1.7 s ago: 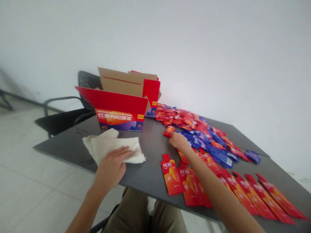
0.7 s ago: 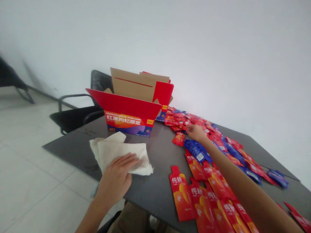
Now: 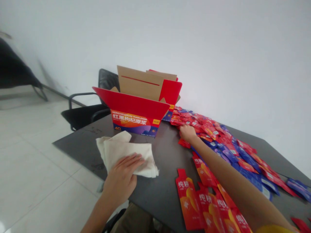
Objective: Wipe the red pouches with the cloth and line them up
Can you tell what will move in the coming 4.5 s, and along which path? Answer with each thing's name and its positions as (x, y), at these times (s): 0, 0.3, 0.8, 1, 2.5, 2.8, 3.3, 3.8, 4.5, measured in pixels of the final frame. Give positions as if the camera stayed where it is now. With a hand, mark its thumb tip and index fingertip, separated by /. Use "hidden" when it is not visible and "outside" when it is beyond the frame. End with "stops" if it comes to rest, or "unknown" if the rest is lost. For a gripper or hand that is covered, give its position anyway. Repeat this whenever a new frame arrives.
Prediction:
white cloth: (126, 154) (126, 154) (126, 154) (126, 154) (126, 154) (126, 154) (125, 154) (139, 168) (145, 168)
red pouch: hidden hidden (192, 122) (194, 120) (165, 173) (165, 173) (159, 180) (153, 195) (154, 196)
left hand: (130, 174)/(146, 161) (130, 174)/(146, 160) (131, 173)/(146, 161) (131, 173)/(146, 161) (131, 173)/(145, 161) (131, 173)/(145, 161) (131, 172)/(144, 161) (140, 186)/(156, 178) (149, 187)/(165, 179)

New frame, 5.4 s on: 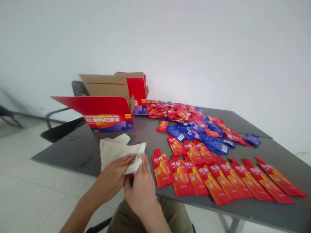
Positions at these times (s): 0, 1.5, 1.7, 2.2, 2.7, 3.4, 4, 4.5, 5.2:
right hand: (131, 179)/(141, 155) (127, 183)/(138, 159) (127, 180)/(138, 160) (127, 183)/(136, 161) (127, 181)/(137, 162) (127, 180)/(137, 162) stops

